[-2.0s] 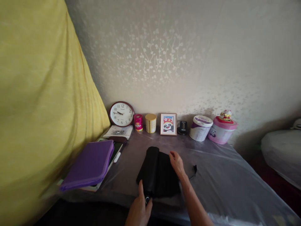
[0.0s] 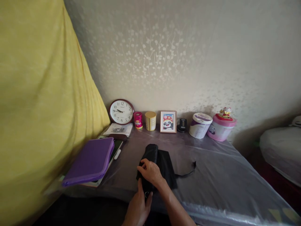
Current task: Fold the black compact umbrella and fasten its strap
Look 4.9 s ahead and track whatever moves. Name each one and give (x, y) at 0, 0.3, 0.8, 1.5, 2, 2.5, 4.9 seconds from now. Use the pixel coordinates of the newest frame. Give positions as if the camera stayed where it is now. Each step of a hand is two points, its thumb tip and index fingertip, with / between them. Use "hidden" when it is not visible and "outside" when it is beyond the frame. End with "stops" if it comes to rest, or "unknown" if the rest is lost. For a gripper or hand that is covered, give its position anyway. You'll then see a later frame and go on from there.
black compact umbrella: (154, 169) (154, 168) (153, 167) (153, 168) (153, 169) (152, 169) (151, 162)
right hand: (140, 167)/(140, 163) (141, 165)/(139, 165) (144, 166)/(141, 167) (167, 149)/(165, 147) (170, 163)/(169, 161) (161, 170)/(163, 162) (160, 145)/(159, 143)

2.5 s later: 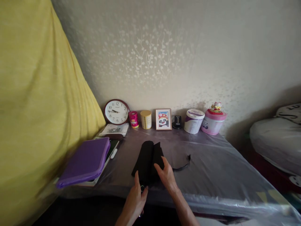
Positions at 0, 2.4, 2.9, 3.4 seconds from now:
right hand: (157, 164)/(159, 156) (156, 142)/(155, 140) (166, 156)/(163, 156) (159, 164)/(159, 157)

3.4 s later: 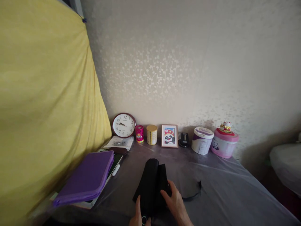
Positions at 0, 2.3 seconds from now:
right hand: (164, 189)/(165, 180) (150, 165)/(150, 159)

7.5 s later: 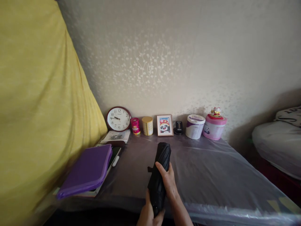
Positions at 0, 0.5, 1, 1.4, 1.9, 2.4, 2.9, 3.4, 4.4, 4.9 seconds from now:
black compact umbrella: (159, 178) (160, 178) (158, 176) (153, 177) (152, 177) (152, 177) (153, 177) (153, 178) (152, 177) (153, 175)
left hand: (162, 208)/(150, 186) (161, 211)/(149, 187) (157, 209)/(152, 186) (143, 206)/(143, 180) (144, 204)/(146, 180) (141, 207)/(148, 182) (141, 207)/(146, 182) (145, 207)/(144, 181) (146, 206)/(147, 182) (145, 204)/(147, 181)
right hand: (158, 162)/(161, 161) (158, 164)/(162, 162) (156, 165)/(162, 158) (153, 168)/(159, 157) (154, 169)/(153, 170) (152, 171)/(150, 173) (151, 168)/(149, 171) (159, 163)/(156, 164) (151, 169)/(148, 170) (164, 164)/(163, 171)

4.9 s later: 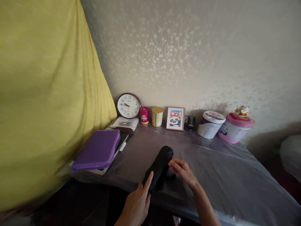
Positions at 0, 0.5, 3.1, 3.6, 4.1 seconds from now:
black compact umbrella: (158, 169) (159, 171) hidden (153, 161) (162, 165)

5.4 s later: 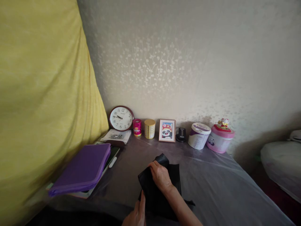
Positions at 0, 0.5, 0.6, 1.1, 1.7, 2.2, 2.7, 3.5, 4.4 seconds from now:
left hand: (139, 217)/(144, 192) (143, 219)/(150, 189) (143, 218)/(152, 189) (142, 220)/(150, 189) (144, 219)/(145, 189) (146, 218)/(143, 189) (147, 218)/(142, 189) (148, 220)/(143, 191) (150, 222)/(148, 198)
right hand: (152, 166)/(148, 167) (152, 166)/(148, 167) (151, 166)/(148, 167) (154, 181)/(149, 177) (159, 158)/(156, 156) (164, 162)/(162, 158) (182, 182)/(182, 178) (153, 175)/(154, 166) (142, 181)/(139, 183)

